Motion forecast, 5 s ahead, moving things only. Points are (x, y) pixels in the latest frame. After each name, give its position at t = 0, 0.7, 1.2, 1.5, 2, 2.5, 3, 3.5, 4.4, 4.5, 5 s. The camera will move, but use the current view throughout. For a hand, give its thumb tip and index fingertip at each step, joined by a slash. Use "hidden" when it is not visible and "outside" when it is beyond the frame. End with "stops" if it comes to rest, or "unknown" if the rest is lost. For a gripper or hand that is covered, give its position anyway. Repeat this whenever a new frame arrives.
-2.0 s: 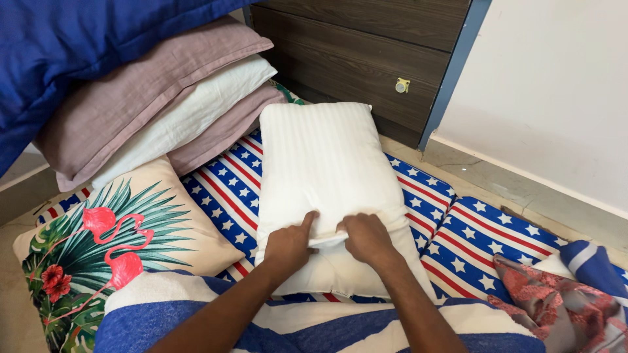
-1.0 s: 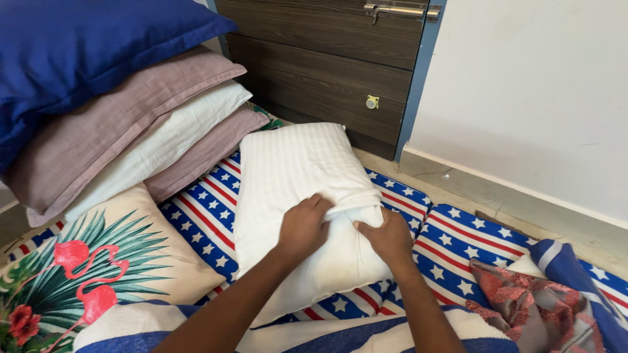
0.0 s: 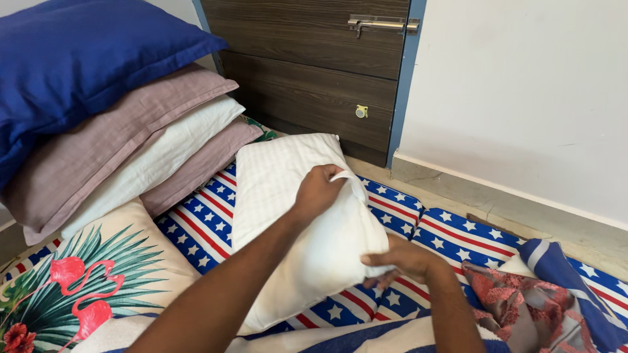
white pillow in striped pillowcase: (299, 224) (296, 215) (300, 213) (315, 202) (303, 193) (300, 209) (296, 210) (288, 215) (295, 214) stops
left hand: (344, 178)/(346, 178) (372, 199)/(373, 192) (383, 221)/(383, 217) (309, 241)/(309, 206) (236, 234)/(238, 224) (251, 240)/(259, 219) (241, 243)/(249, 220) (215, 228)/(235, 232) (231, 235)/(240, 223) (230, 238)/(230, 217) (237, 253)/(241, 242)
right hand: (359, 255)/(366, 238) (363, 215)/(364, 211) (335, 224)/(347, 221) (349, 225)/(370, 207) (277, 271)/(281, 207) (290, 249)/(277, 225) (283, 249)/(282, 226) (248, 264)/(246, 239) (235, 260)/(229, 259) (241, 253)/(231, 246) (240, 258)/(233, 252)

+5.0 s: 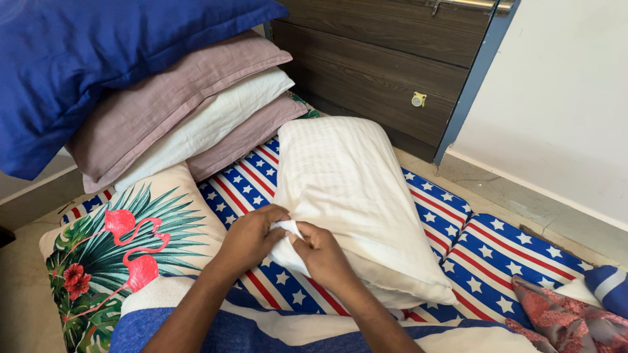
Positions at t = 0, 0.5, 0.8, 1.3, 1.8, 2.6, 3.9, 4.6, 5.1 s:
white pillow in striped pillowcase: (348, 201) (348, 199) (349, 199) (344, 197) (340, 198) (339, 204) (340, 206) (337, 202) (335, 200)
left hand: (285, 232)/(289, 221) (276, 211)/(284, 202) (270, 200)/(283, 187) (284, 219)/(276, 176) (270, 200)/(265, 195) (252, 188)/(255, 191) (287, 243)/(272, 221) (260, 220)/(249, 216) (280, 230)/(279, 222)
right hand: (288, 237)/(279, 230) (317, 237)/(323, 247) (314, 236)/(317, 245) (324, 232)/(332, 236) (315, 238)/(320, 239) (294, 248)/(299, 240) (297, 238)/(304, 236) (313, 235)/(322, 234) (309, 234)/(318, 239)

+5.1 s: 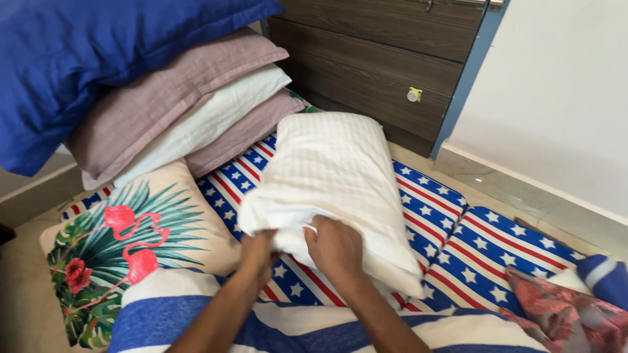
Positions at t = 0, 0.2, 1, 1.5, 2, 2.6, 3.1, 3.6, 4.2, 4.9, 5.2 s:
white pillow in striped pillowcase: (332, 196) (327, 193) (323, 192) (320, 191) (319, 184) (324, 184) (327, 179) (325, 178) (323, 176) (321, 182) (328, 181)
left hand: (277, 226)/(276, 219) (265, 216)/(261, 206) (289, 218)/(296, 216) (282, 216)/(285, 211) (273, 209)/(283, 208) (306, 257)/(309, 208) (293, 203)/(302, 194) (296, 206)/(311, 193) (304, 196)/(303, 189) (308, 221)/(310, 216) (318, 232)/(298, 224)
right hand: (305, 229)/(315, 234) (305, 238)/(319, 251) (297, 247)/(309, 253) (298, 242)/(308, 247) (305, 232)/(312, 216) (317, 221)/(318, 217) (351, 251)/(356, 252) (345, 252)/(348, 246) (363, 219)/(359, 215) (366, 226)/(364, 227) (387, 223)/(385, 218)

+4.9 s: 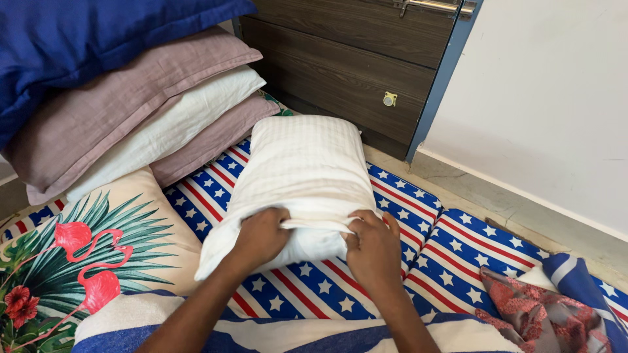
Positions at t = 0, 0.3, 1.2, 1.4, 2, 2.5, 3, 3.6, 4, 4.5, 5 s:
white pillow in striped pillowcase: (300, 189) (308, 188) (305, 197) (304, 197) (308, 200) (310, 201) (314, 203) (314, 205) (317, 204) (319, 203) (311, 200)
left hand: (288, 230)/(290, 225) (298, 242)/(277, 233) (341, 242)/(337, 237) (340, 240)/(333, 239) (347, 251)/(340, 252) (355, 251)/(352, 251) (367, 258)/(345, 256) (328, 250)/(328, 238) (327, 242)/(324, 226) (313, 257)/(302, 232) (253, 251)/(252, 242)
right hand: (348, 234)/(346, 235) (368, 230)/(367, 224) (370, 222)/(368, 217) (375, 219)/(374, 217) (381, 223)/(374, 221) (386, 224)/(380, 217) (390, 229)/(382, 218) (381, 245)/(382, 241) (340, 256)/(348, 235) (365, 239)/(374, 221) (370, 229)/(376, 216)

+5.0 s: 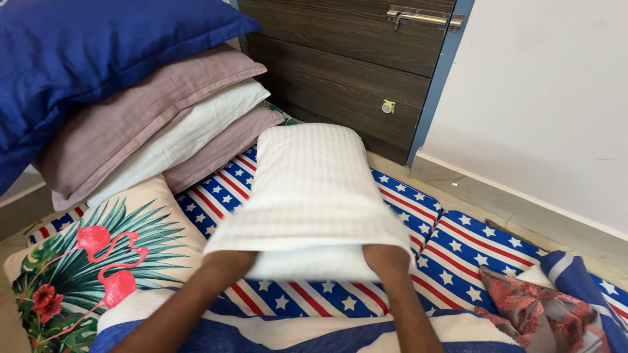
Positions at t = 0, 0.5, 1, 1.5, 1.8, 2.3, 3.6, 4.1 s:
white pillow in striped pillowcase: (312, 201) (311, 206) (303, 209) (305, 207) (310, 202) (306, 207) (302, 213) (304, 213)
left hand: (257, 249)/(257, 242) (251, 251)/(253, 247) (225, 230)/(223, 229) (292, 270)/(291, 254) (284, 236)/(277, 231) (287, 236)/(281, 228) (243, 275)/(234, 252) (214, 273)/(211, 267)
right hand: (368, 228)/(373, 216) (335, 249)/(338, 239) (315, 256)/(321, 257) (326, 246)/(330, 247) (335, 236)/(341, 238) (307, 252)/(297, 234) (318, 243)/(316, 223) (309, 267)/(308, 246)

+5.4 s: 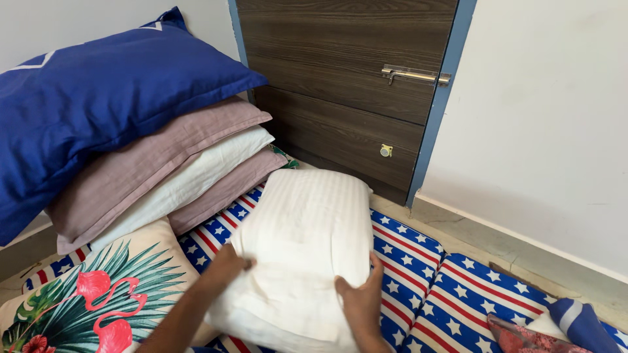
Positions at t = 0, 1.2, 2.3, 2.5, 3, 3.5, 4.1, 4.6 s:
white pillow in striped pillowcase: (304, 255) (364, 274) (360, 267) stops
left hand: (255, 262)/(245, 254) (327, 250)/(312, 227) (324, 212)/(314, 209) (292, 208)/(283, 207) (339, 221)/(340, 211) (350, 225)/(341, 210) unknown
right hand: (336, 281)/(369, 259) (353, 257)/(373, 238) (373, 231)/(391, 222) (387, 228)/(406, 223) (360, 231)/(367, 217) (440, 232)/(457, 233) (418, 233)/(437, 226) (355, 246)/(370, 224)

